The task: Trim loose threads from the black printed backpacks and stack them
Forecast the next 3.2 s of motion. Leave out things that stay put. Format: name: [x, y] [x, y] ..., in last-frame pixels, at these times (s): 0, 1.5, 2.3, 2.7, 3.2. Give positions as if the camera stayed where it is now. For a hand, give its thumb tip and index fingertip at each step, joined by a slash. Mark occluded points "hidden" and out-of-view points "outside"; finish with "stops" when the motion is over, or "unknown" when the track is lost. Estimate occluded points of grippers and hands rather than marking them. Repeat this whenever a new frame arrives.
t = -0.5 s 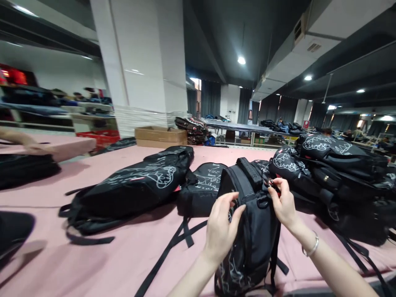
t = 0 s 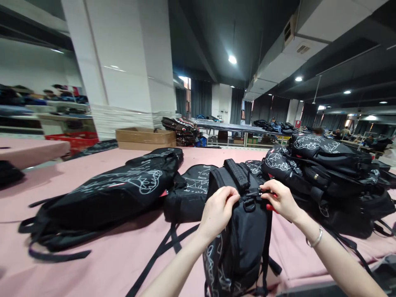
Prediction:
black backpack with white print: [238, 231] [239, 219] [241, 218] stops
thread snips with red ribbon: [264, 192] [262, 224] [260, 234] stops
left hand: [236, 194]/[236, 202] [238, 247]/[247, 237] [242, 258]/[240, 252] [244, 251]/[245, 251] [246, 257]/[240, 248]
right hand: [262, 194]/[260, 191] [262, 226]/[261, 221] [264, 238]/[261, 232] [262, 239]/[258, 233] [262, 241]/[259, 235]

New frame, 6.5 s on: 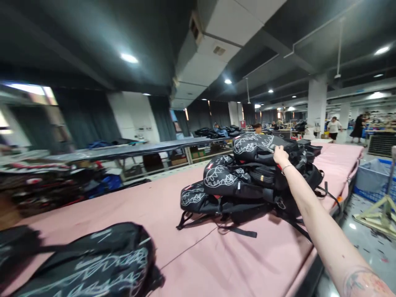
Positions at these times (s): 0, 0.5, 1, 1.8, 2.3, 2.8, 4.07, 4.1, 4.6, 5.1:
black backpack with white print: [263, 148] [238, 175] outside outside outside outside outside outside outside outside
thread snips with red ribbon: [276, 153] [273, 196] outside [256, 278] outside outside outside outside outside outside
right hand: [276, 151]/[276, 148] [268, 182]/[267, 187] [219, 296]/outside [235, 290]/[230, 284] outside outside outside outside outside outside

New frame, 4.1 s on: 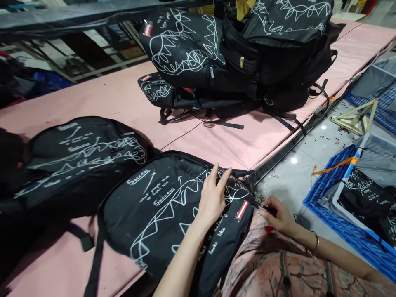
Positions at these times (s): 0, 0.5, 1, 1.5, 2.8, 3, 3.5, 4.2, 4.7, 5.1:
black backpack with white print: [176, 221] [176, 221] [174, 221] [182, 223] [182, 223] [181, 224] [185, 222] [183, 223] [183, 224] [181, 225]
thread snips with red ribbon: [265, 208] [256, 227] [260, 213] [257, 195] [247, 216] [253, 192] [251, 193] [249, 193] stops
left hand: [227, 188]/[234, 178] [233, 225]/[239, 223] [233, 233]/[236, 232] [250, 256]/[255, 250] [250, 266]/[256, 264] [230, 236]/[234, 231] [233, 209]/[238, 213] [232, 211]/[238, 215] [216, 220]/[220, 218] [210, 238]/[215, 233]
right hand: [261, 214]/[262, 211] [255, 232]/[251, 226] [258, 216]/[256, 210] [259, 197]/[255, 193] [249, 211]/[247, 212] [253, 193]/[253, 191] [251, 196]/[251, 194] [250, 196]/[250, 194] [251, 195]/[250, 194] [248, 198]/[248, 197]

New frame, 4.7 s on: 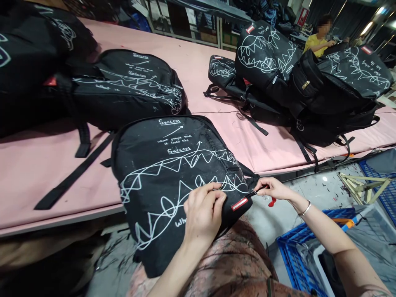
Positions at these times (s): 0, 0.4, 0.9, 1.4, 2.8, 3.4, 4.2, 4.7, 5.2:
black backpack with white print: [179, 186] [178, 185] [179, 187] [178, 187] [185, 189] [183, 180] [191, 165] [201, 148] [209, 179]
thread snips with red ribbon: [256, 191] [254, 192] [255, 193] [244, 200] [226, 152] [219, 145] [246, 152] [278, 161] [201, 208]
left hand: [222, 195]/[224, 197] [213, 207]/[217, 206] [205, 211]/[209, 211] [204, 214]/[208, 213] unknown
right hand: [257, 194]/[255, 193] [253, 195]/[253, 195] [256, 195]/[255, 194] [245, 201]/[244, 200] [228, 153]/[228, 152] [221, 147]/[219, 145] unknown

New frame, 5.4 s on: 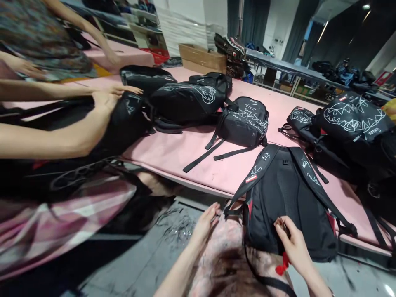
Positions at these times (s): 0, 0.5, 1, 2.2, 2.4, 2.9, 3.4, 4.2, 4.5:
thread snips with red ribbon: [282, 226] [276, 224] [263, 223] [262, 221] [262, 222] [262, 195] [259, 189] [256, 212] [255, 214]
left hand: [218, 208]/[220, 206] [248, 221]/[245, 209] [245, 215]/[245, 219] [242, 218]/[241, 210] [243, 218]/[242, 210] [253, 218]/[245, 208] [244, 217]/[240, 203] [246, 216]/[247, 211] [247, 217]/[248, 211]
right hand: [278, 227]/[276, 226] [274, 228]/[273, 223] [265, 228]/[264, 226] [264, 224]/[264, 224] [264, 224]/[263, 226] [259, 198]/[265, 198] [257, 192]/[260, 190] [263, 216]/[258, 213] [261, 218]/[255, 211]

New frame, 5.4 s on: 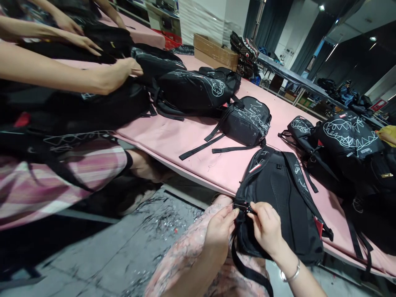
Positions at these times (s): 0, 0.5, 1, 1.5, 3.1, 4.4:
black backpack with white print: [278, 205] [278, 206] [282, 204] [284, 207] [287, 204] [285, 204]
thread snips with red ribbon: [247, 209] [248, 211] [234, 206] [249, 215] [266, 214] [276, 208]
right hand: [253, 215]/[248, 208] [255, 215]/[249, 212] [237, 212]/[234, 206] [247, 220]/[245, 215] [254, 219]/[256, 226] [277, 207]/[274, 207]

